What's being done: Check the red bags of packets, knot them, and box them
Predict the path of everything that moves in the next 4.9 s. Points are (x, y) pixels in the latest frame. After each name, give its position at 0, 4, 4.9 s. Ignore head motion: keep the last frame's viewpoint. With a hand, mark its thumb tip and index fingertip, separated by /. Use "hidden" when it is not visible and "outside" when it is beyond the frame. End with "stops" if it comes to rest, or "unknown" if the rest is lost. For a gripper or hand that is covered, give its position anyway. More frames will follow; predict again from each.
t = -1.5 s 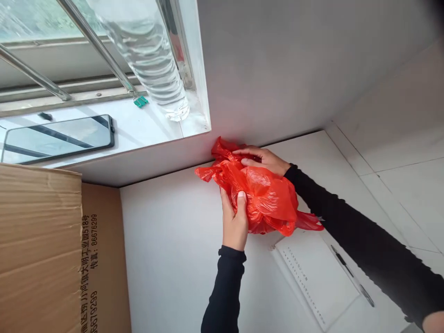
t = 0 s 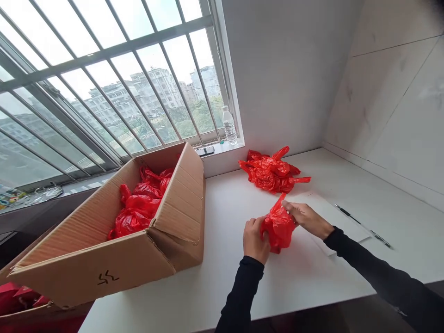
right hand: (280, 208)/(286, 218) (266, 187)/(263, 193) (262, 169)/(262, 166)

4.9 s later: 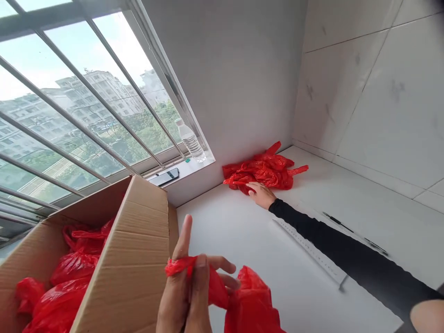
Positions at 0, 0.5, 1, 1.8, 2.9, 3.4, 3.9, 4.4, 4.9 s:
red plastic bag of packets: (246, 303) (249, 262) (241, 262) (246, 269) hidden (247, 272) stops
left hand: (206, 256)/(186, 226) (245, 259)/(240, 237) (242, 280)/(239, 269) (215, 286)/(217, 280) unknown
right hand: (244, 193)/(243, 187) (256, 253)/(241, 248) (259, 259)/(253, 256) (275, 243)/(276, 244) (292, 286)/(284, 277) (262, 275)/(253, 262) (263, 265)/(252, 233) (262, 266)/(254, 263) (263, 252)/(259, 254)

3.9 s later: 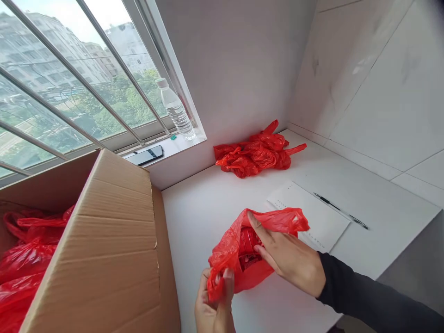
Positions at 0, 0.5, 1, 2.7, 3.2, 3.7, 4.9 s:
left hand: (228, 270)/(225, 278) (227, 270)/(225, 268) (213, 272)/(222, 269) (223, 280)/(216, 266) (224, 286)/(219, 278) (228, 271)/(221, 258) (223, 285)/(215, 274)
right hand: (260, 247)/(248, 216) (256, 248)/(247, 245) (258, 234)/(254, 237) (254, 250)/(250, 250) (250, 248)/(239, 244) (244, 231)/(244, 235) (244, 243)/(242, 238)

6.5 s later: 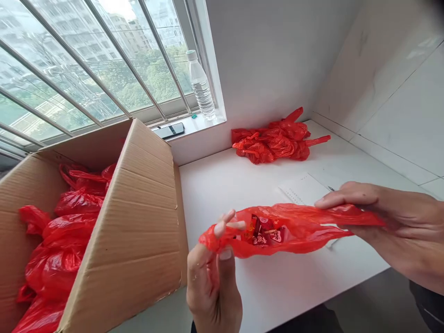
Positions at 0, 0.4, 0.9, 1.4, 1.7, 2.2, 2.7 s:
red plastic bag of packets: (271, 231) (296, 296) (289, 278) (280, 277) (274, 270) (283, 284) (273, 282)
left hand: (225, 248)/(224, 228) (275, 258)/(279, 266) (265, 247)/(276, 246) (281, 265)/(279, 254) (271, 250)/(286, 257) (262, 265)/(272, 256) (239, 289)/(236, 257)
right hand: (330, 222)/(322, 211) (288, 255)/(263, 244) (294, 242)/(293, 237) (291, 260)/(269, 241) (290, 263)/(295, 270) (262, 253)/(252, 257) (279, 240)/(283, 241)

